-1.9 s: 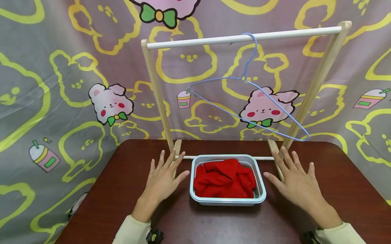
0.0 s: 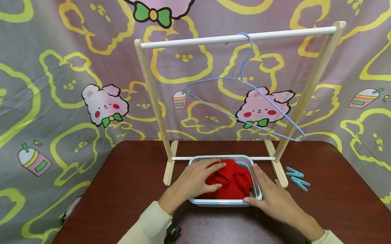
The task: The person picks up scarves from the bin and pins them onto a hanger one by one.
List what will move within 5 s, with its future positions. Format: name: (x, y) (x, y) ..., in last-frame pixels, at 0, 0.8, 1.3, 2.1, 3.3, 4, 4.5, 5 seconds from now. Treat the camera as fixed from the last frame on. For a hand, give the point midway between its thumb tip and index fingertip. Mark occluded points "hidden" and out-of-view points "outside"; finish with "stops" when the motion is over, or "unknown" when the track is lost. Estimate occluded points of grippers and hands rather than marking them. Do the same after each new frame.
red scarf: (227, 181) (227, 181) (226, 181) (226, 181) (223, 174) (218, 165) (214, 154) (206, 146)
left hand: (223, 175) (226, 177) (226, 179) (223, 176) (218, 161) (214, 150) (208, 138) (197, 128)

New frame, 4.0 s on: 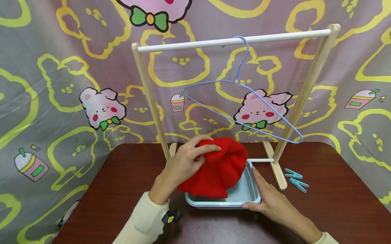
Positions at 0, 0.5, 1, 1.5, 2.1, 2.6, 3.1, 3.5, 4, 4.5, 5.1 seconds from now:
red scarf: (215, 168) (210, 157) (202, 149) (193, 145) stops
left hand: (211, 152) (205, 140) (194, 130) (185, 127) stops
right hand: (246, 185) (247, 186) (247, 187) (248, 187) (256, 171) (271, 145) (272, 122) (272, 115) (263, 119) (262, 122) (265, 118)

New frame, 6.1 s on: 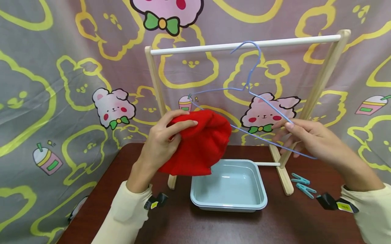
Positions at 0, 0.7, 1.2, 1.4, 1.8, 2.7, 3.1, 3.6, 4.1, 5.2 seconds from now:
red scarf: (197, 144) (201, 141) (205, 142) (206, 142) (213, 146) (219, 145) (215, 144) (215, 147) (217, 151) (217, 156)
blue wire hanger: (246, 95) (236, 120) (231, 122) (228, 126) (221, 134) (225, 132) (223, 134) (227, 127) (229, 124) (229, 129)
left hand: (188, 126) (191, 124) (194, 126) (196, 127) (205, 130) (202, 128) (195, 125) (195, 126) (200, 129) (204, 133)
right hand: (279, 129) (268, 146) (262, 154) (260, 158) (256, 164) (256, 164) (255, 164) (259, 164) (264, 158) (268, 162)

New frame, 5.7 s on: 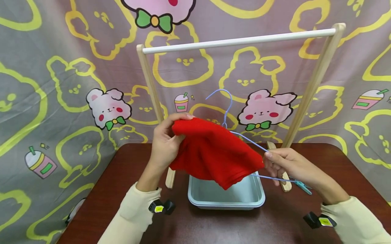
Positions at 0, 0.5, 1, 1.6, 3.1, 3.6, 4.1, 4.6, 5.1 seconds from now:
red scarf: (215, 152) (213, 152) (219, 161) (221, 164) (228, 161) (227, 162) (228, 163) (229, 166) (226, 164)
blue wire hanger: (224, 127) (225, 126) (227, 125) (234, 120) (245, 105) (244, 104) (245, 102) (243, 105) (239, 109)
left hand: (189, 125) (189, 120) (208, 133) (210, 135) (200, 135) (197, 131) (200, 133) (205, 135) (204, 128)
right hand: (269, 164) (269, 165) (274, 164) (279, 158) (287, 149) (287, 149) (287, 147) (289, 149) (288, 154)

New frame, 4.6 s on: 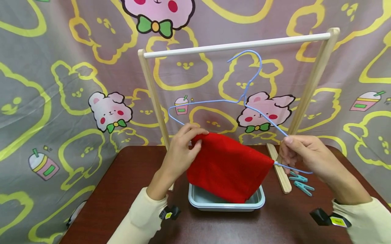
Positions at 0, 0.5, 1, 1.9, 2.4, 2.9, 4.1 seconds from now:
red scarf: (229, 167) (226, 165) (223, 163) (222, 164) (227, 165) (226, 161) (229, 158)
blue wire hanger: (241, 107) (238, 111) (237, 112) (234, 109) (236, 98) (232, 89) (229, 86)
left hand: (205, 137) (203, 130) (203, 129) (200, 125) (208, 133) (229, 137) (228, 132)
right hand: (287, 150) (286, 154) (287, 155) (287, 150) (289, 140) (287, 132) (285, 127)

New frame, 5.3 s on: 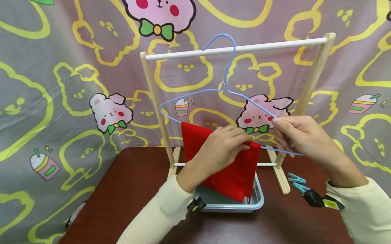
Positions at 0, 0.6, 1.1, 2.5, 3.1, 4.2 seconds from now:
red scarf: (224, 166) (227, 167) (232, 162) (231, 167) (229, 171) (226, 171)
blue wire hanger: (224, 94) (222, 92) (237, 94) (242, 100) (235, 106) (231, 105)
left hand: (252, 144) (252, 144) (205, 131) (177, 118) (184, 125) (173, 124)
right hand: (278, 132) (278, 131) (294, 131) (298, 135) (292, 136) (293, 138)

